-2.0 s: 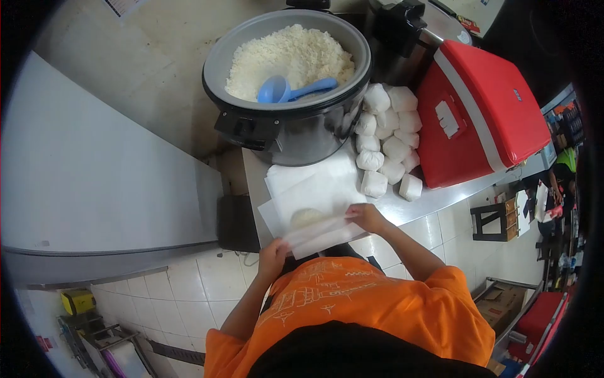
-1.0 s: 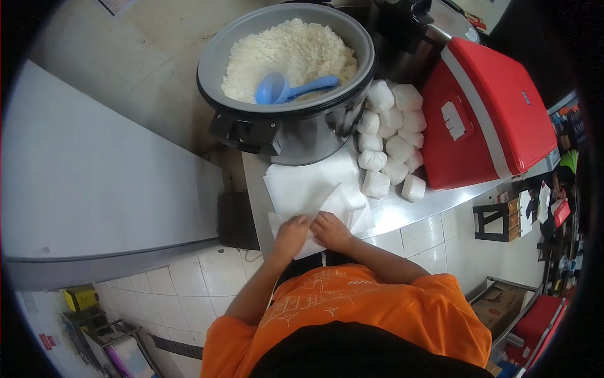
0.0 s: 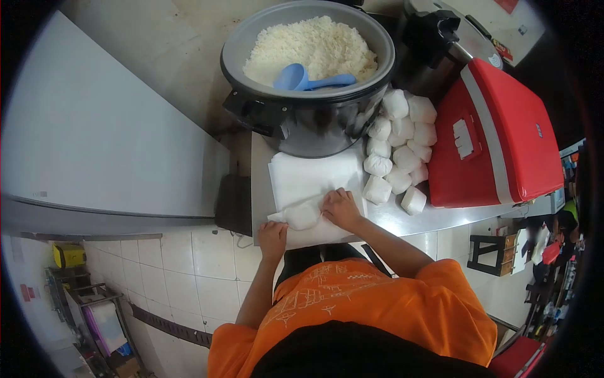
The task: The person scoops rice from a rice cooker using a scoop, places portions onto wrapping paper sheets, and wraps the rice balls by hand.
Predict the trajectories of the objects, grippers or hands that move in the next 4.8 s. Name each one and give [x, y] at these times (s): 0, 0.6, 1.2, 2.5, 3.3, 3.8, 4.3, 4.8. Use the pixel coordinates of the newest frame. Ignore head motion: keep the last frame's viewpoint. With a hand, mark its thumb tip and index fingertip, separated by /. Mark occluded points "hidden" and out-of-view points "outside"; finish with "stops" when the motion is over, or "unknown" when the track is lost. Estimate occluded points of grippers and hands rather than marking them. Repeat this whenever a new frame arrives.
blue plastic rice scoop: [298, 79] [298, 79] [298, 79] [298, 79] [267, 65] [278, 46] [299, 17] [282, 67]
rice ball in white wrapping paper: [302, 215] [303, 217] [314, 202] [338, 141] hidden hidden hidden hidden
left hand: [286, 228]/[284, 225] [289, 227]/[286, 222] [313, 202]/[309, 199] [221, 125]/[223, 122] [220, 92]/[228, 74] [222, 91]/[230, 77] [225, 90]/[230, 80] [223, 89]/[229, 83]
right hand: [327, 212]/[325, 206] [321, 222]/[317, 205] [314, 213]/[321, 196] [318, 79]/[324, 79] [298, 60]/[299, 54] [304, 43]/[314, 44] [326, 7]/[321, 1] [309, 62]/[308, 58]

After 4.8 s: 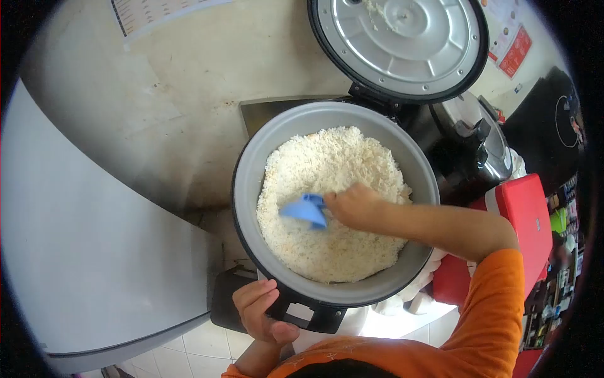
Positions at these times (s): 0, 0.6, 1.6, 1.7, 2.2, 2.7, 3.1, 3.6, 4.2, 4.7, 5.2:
blue plastic rice scoop: [307, 211] [310, 141] [294, 219] [307, 201] [288, 211] [356, 208] [351, 148] [314, 153] [289, 211] [480, 281] outside
left hand: [280, 327]/[272, 295] [283, 323]/[275, 294] [287, 326]/[277, 296] [286, 325]/[277, 296] [286, 325]/[277, 297] [289, 324]/[278, 296] [288, 326]/[277, 297] [291, 326]/[280, 298] [285, 315]/[275, 291] [328, 364]/[309, 358] [342, 374]/[342, 372]
right hand: [342, 208]/[339, 199] [343, 133]/[346, 131] [327, 215]/[338, 213] [336, 210]/[351, 214] [323, 210]/[332, 206] [387, 225]/[397, 224] [369, 166]/[384, 171] [337, 167]/[350, 172] [327, 235]/[333, 229] [484, 311]/[483, 296] outside

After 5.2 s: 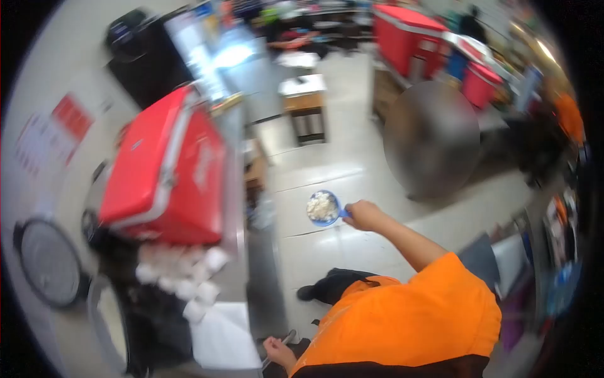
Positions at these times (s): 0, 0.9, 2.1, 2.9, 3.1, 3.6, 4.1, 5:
blue plastic rice scoop: [325, 209] [453, 171] [325, 241] [94, 313] [104, 320] [128, 337] [108, 310] [137, 340]
left hand: [273, 340]/[273, 338] [356, 280]/[350, 280] [338, 340]/[339, 343] outside [122, 372]/[120, 377] [125, 373]/[121, 375] [127, 373]/[123, 375] [129, 370]/[127, 373]
right hand: [345, 220]/[351, 217] [453, 180]/[452, 184] [346, 231]/[346, 231] [91, 302]/[89, 300] [99, 308]/[97, 306] [119, 320]/[118, 318] [107, 300]/[107, 296] [129, 330]/[128, 318]

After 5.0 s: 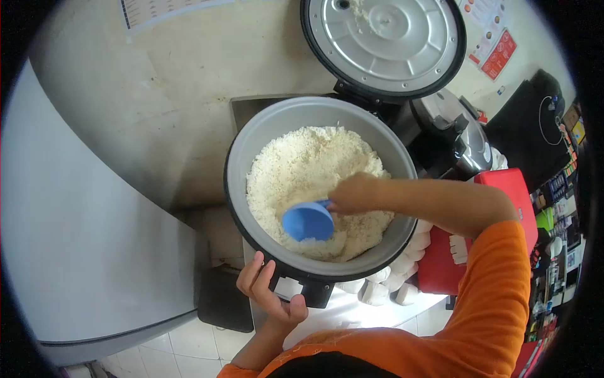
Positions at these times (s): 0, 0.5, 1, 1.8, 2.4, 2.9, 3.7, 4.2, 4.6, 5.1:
blue plastic rice scoop: [310, 220] [302, 185] [329, 246] [293, 216] [285, 203] [359, 243] [308, 310] [316, 280] [328, 183] [312, 197]
rice ball in white wrapping paper: hidden hidden hidden hidden hidden hidden [314, 319] [316, 319] [321, 323] [313, 340]
left hand: [301, 295]/[270, 263] [296, 299]/[269, 267] [293, 299]/[266, 264] [295, 298]/[260, 262] [292, 291]/[267, 274] [311, 347]/[307, 330] [298, 351]/[302, 341] [301, 347]/[307, 338] [310, 357]/[314, 350] [294, 353]/[292, 351]
right hand: [330, 211]/[345, 204] [331, 177]/[333, 168] [372, 236]/[379, 222] [360, 231]/[365, 222] [354, 229]/[361, 219] [406, 294]/[404, 307] [319, 334]/[330, 323] [344, 327]/[357, 317] [360, 283]/[369, 271] [344, 349]/[347, 343]

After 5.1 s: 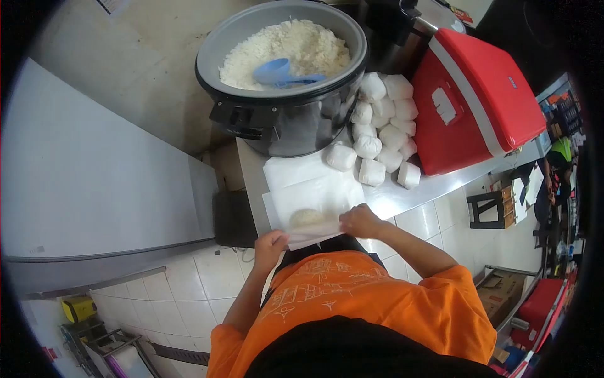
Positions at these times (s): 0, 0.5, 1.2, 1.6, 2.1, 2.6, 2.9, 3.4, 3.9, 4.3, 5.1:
blue plastic rice scoop: [277, 74] [277, 74] [277, 74] [277, 74] [277, 74] [277, 74] [277, 74] [277, 74] [277, 74] [277, 74] [289, 78]
rice ball in white wrapping paper: [308, 221] [313, 221] [311, 220] [311, 219] [308, 220] [308, 222] [315, 220] [335, 184] [385, 109] [371, 129] [371, 129]
left hand: [288, 237]/[287, 237] [288, 202]/[284, 197] [302, 238]/[307, 226] [300, 244]/[306, 231] [289, 230]/[287, 224] [292, 228]/[290, 222] [309, 225]/[302, 212] [333, 186]/[328, 166] [283, 166]/[289, 162] [199, 127]/[189, 118] [203, 107]/[203, 95]
right hand: [343, 232]/[347, 227] [341, 215]/[341, 208] [323, 240]/[324, 223] [320, 240]/[309, 224] [330, 220]/[332, 213] [325, 228]/[323, 216] [318, 240]/[326, 218] [341, 190]/[344, 175] [375, 118]/[380, 104] [298, 68]/[307, 63] [301, 58]/[304, 52]

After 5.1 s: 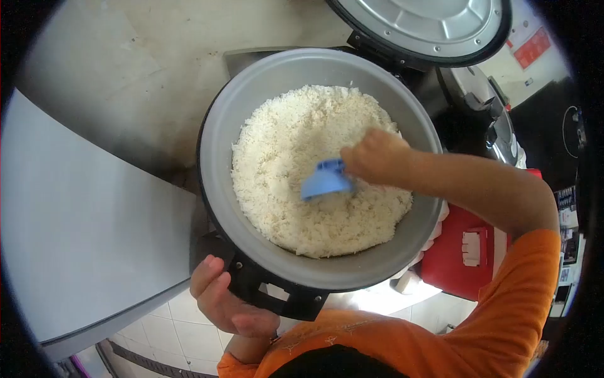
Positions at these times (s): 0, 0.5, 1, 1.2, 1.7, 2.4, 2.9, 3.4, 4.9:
blue plastic rice scoop: [327, 181] [350, 227] [330, 216] [312, 200] [347, 284] [306, 282] [343, 236] [331, 189] [331, 189]
white wrapping paper with rice portion: hidden hidden hidden hidden [330, 340] [323, 338] [324, 338] [336, 359] [321, 349]
left hand: [232, 322]/[222, 273] [237, 314]/[226, 269] [234, 308]/[229, 270] [238, 309]/[225, 283] [301, 338]/[300, 324] [292, 337]/[294, 324] [292, 333]/[299, 321] [301, 339]/[303, 334] [300, 296]/[299, 290]
right hand: [355, 170]/[361, 160] [394, 227]/[408, 206] [384, 240]/[394, 218] [369, 231]/[375, 216] [374, 327]/[374, 330] [313, 315]/[328, 303] [366, 339]/[393, 323] [309, 350]/[308, 338] [307, 342]/[309, 340]

